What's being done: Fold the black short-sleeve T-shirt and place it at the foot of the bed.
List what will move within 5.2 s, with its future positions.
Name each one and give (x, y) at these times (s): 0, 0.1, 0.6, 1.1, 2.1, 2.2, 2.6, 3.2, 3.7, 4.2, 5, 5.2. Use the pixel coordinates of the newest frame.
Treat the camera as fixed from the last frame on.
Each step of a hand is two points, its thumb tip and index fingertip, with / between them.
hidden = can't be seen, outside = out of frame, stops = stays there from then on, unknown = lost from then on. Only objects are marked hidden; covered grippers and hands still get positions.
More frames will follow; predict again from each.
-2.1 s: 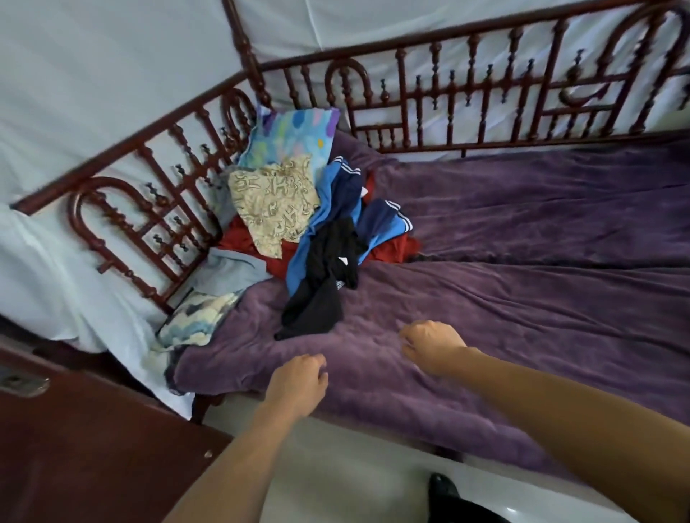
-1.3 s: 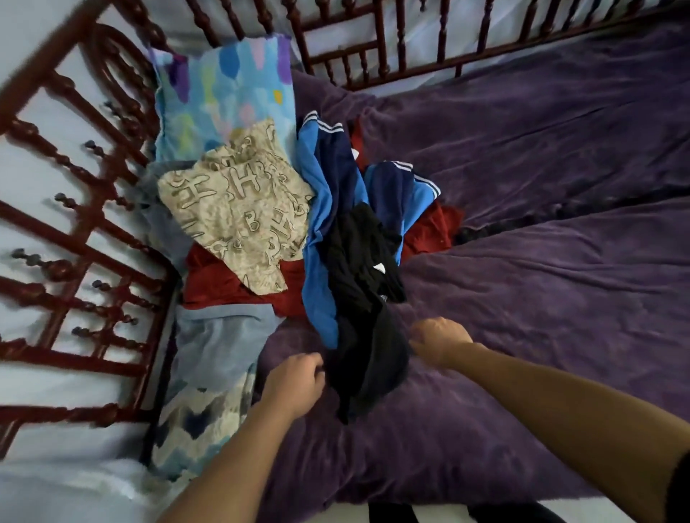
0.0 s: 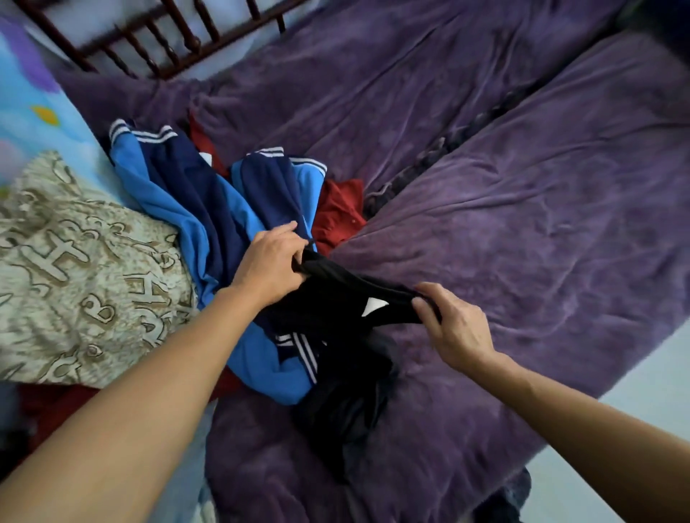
black short-sleeve T-shirt: (340, 340) (357, 352) (628, 374) outside (688, 147) (684, 147) (674, 148) (661, 156) (646, 157) (628, 139) (641, 157) (633, 154)
left hand: (301, 276)/(297, 267) (314, 274)/(311, 261) (499, 245)/(529, 247) (564, 67)/(574, 58) (687, 55)/(679, 46) (665, 67)/(657, 59) (584, 192)/(566, 192) (519, 196)/(516, 204) (545, 198)/(544, 206) (559, 202)/(519, 184) (522, 186)/(482, 196) (525, 241)/(502, 226)
right hand: (414, 303)/(415, 287) (428, 325)/(436, 292) outside outside outside outside (669, 131)/(653, 128) (601, 86)/(590, 88) (589, 110)/(586, 107) (603, 142)/(596, 131) (645, 208)/(628, 211) (598, 193)/(584, 179)

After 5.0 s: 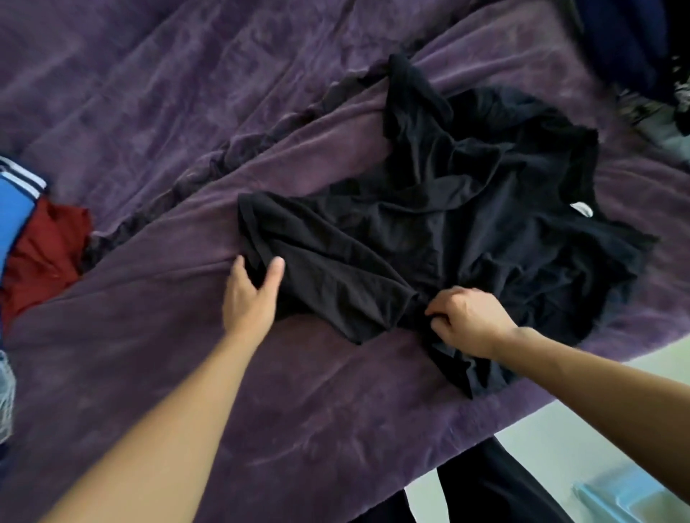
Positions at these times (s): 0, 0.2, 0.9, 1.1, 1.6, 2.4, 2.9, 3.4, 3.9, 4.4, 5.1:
black short-sleeve T-shirt: (453, 237) (443, 232) (404, 254) (408, 241) (396, 242) (433, 207) (514, 201) (472, 189) (449, 243) (426, 249) (428, 229)
left hand: (276, 261)/(239, 258) (286, 329)/(269, 300) (227, 371)/(234, 376) (238, 251)/(217, 229) (182, 209)/(174, 185) (447, 138)/(443, 122) (613, 81)/(610, 54) (388, 311)/(365, 306) (298, 413)/(302, 409) (254, 368)/(260, 356) (304, 208)/(304, 172)
right hand: (433, 316)/(422, 309) (363, 294)/(361, 263) (337, 236)/(334, 232) (383, 272)/(378, 242) (427, 122)/(435, 95) (595, 123)/(606, 116) (679, 208)/(687, 209) (473, 349)/(470, 318) (609, 328)/(590, 314) (582, 239)/(567, 212) (477, 112)/(494, 60)

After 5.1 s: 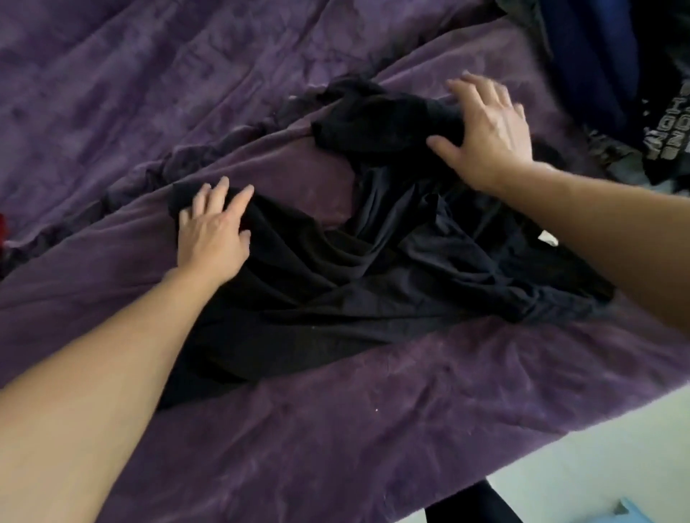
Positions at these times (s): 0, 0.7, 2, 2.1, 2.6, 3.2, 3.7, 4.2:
black short-sleeve T-shirt: (377, 264) (382, 216) (372, 162) (371, 165) (366, 173) (406, 221) (328, 217) (312, 222)
left hand: (243, 232)/(246, 192) (155, 180)/(150, 181) (178, 160)/(141, 124) (236, 173)/(214, 139) (214, 277)/(230, 247) (451, 178)/(462, 147) (181, 173)/(197, 182) (316, 252)/(318, 218)
right hand: (432, 143)/(451, 88) (436, 20)/(449, 16) (485, 32)/outside (481, 66)/(503, 27) (554, 180)/(566, 170) (564, 205)/(562, 209) (331, 191)/(338, 144) (403, 111)/(430, 97)

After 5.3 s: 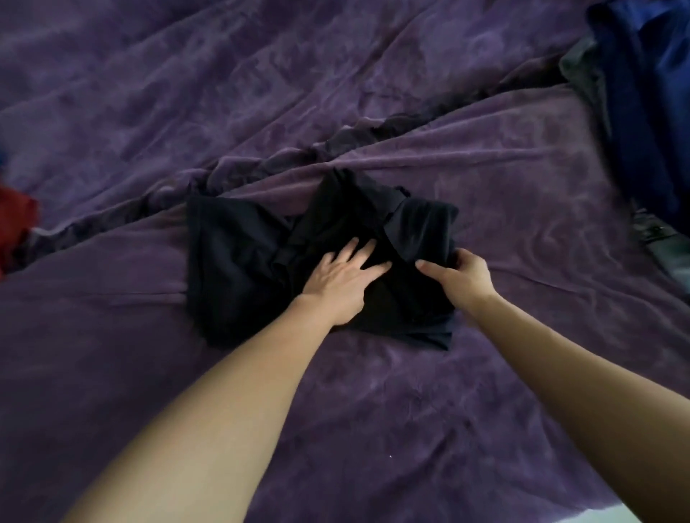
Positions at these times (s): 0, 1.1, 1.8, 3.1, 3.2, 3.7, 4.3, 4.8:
black short-sleeve T-shirt: (334, 270) (260, 275) (409, 384) outside outside outside outside hidden
left hand: (352, 283)/(391, 254) (240, 222)/(223, 188) (373, 337)/(405, 296) outside outside (682, 164)/(657, 152) outside unknown
right hand: (416, 261)/(429, 257) (276, 239)/(282, 179) (459, 392)/(471, 320) outside outside outside (499, 471)/(502, 422) outside

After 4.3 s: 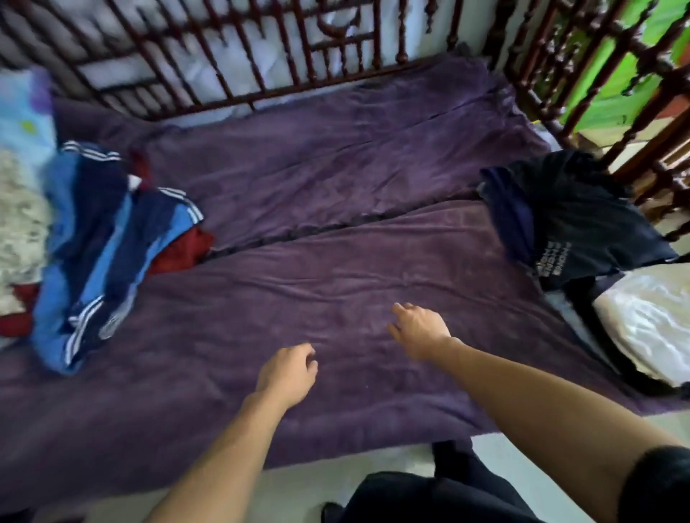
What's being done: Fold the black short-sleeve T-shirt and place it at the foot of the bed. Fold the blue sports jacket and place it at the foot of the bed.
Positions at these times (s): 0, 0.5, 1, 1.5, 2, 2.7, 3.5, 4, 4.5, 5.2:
blue sports jacket with white stripes: (102, 248) (102, 248) (102, 248) (102, 248) (97, 280) (17, 291) outside outside (10, 211) (302, 321)
left hand: (314, 357)/(313, 349) (15, 416)/(23, 404) outside (47, 348)/(52, 332) (6, 363)/(20, 352) outside outside outside outside (345, 204)/(347, 207)
right hand: (387, 323)/(396, 314) (151, 341)/(163, 319) (86, 341)/(101, 324) (81, 372)/(98, 359) (71, 322)/(68, 313) outside outside outside outside (432, 318)/(426, 321)

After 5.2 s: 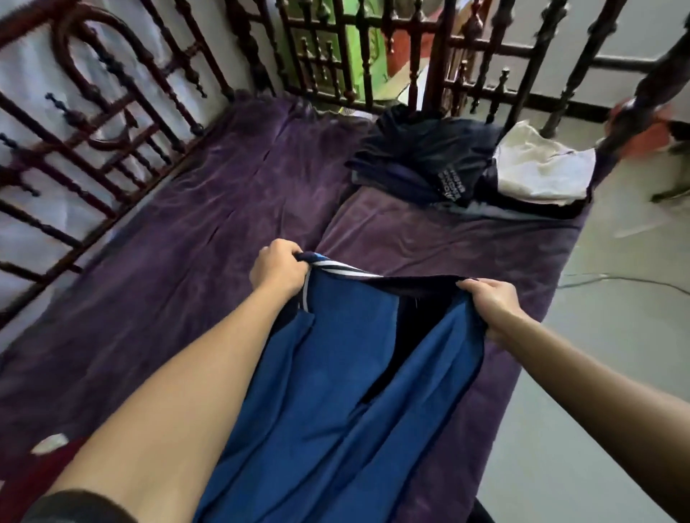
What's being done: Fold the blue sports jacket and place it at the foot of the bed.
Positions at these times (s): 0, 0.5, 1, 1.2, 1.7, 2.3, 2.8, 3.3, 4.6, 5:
blue sports jacket with white stripes: (345, 399) (388, 341) (359, 370) (335, 368) (332, 344) (344, 347) (346, 348) (335, 348) (340, 340) (348, 354)
left hand: (302, 261)/(306, 262) (362, 253)/(360, 250) (264, 413)/(246, 391) (265, 406)/(256, 386) (266, 431)/(248, 401) (305, 436)/(279, 397) (393, 490)/(384, 462) (266, 432)/(256, 434) (367, 449)/(348, 418) (391, 510)/(392, 509)
right hand: (454, 283)/(452, 290) (486, 263)/(487, 262) (369, 267)/(378, 269) (345, 255)/(355, 250) (352, 251)/(351, 251) (410, 259)/(416, 256) (464, 310)/(476, 304) (392, 253)/(396, 258) (434, 343)/(433, 348) (470, 354)/(469, 358)

